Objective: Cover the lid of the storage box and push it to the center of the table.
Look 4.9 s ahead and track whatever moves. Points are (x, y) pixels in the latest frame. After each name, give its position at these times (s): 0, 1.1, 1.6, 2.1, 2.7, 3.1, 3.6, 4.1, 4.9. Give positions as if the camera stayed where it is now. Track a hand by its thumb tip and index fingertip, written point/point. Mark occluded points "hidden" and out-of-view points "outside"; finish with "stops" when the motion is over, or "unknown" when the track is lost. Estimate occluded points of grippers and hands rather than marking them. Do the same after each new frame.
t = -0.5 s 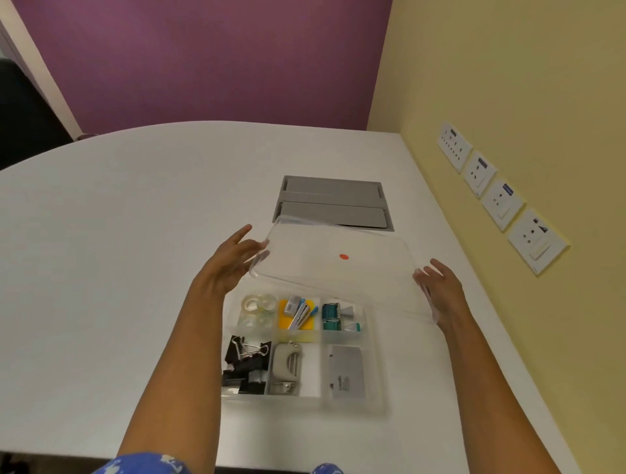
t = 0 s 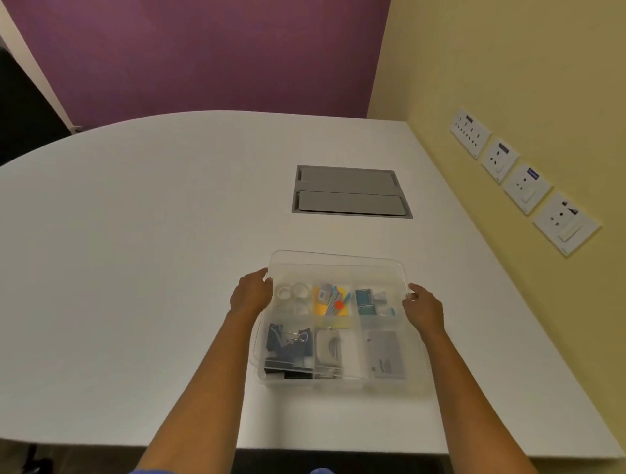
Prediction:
clear plastic lid with red dot: (337, 311) (337, 322) (337, 324) (337, 324) (337, 325) (337, 322) (337, 317) stops
left hand: (270, 277)/(264, 268) (266, 272)/(266, 273) (267, 266)/(269, 275) (269, 262)/(278, 273) (268, 261)/(276, 273) (269, 269)/(267, 275) (266, 302)/(263, 306) (263, 315)/(262, 317) (288, 291)/(281, 275)
right hand: (408, 299)/(412, 285) (404, 276)/(399, 279) (386, 270)/(392, 283) (385, 270)/(383, 275) (386, 270)/(387, 278) (393, 273)/(394, 283) (403, 307)/(405, 315) (404, 320)/(411, 331) (386, 302)/(400, 286)

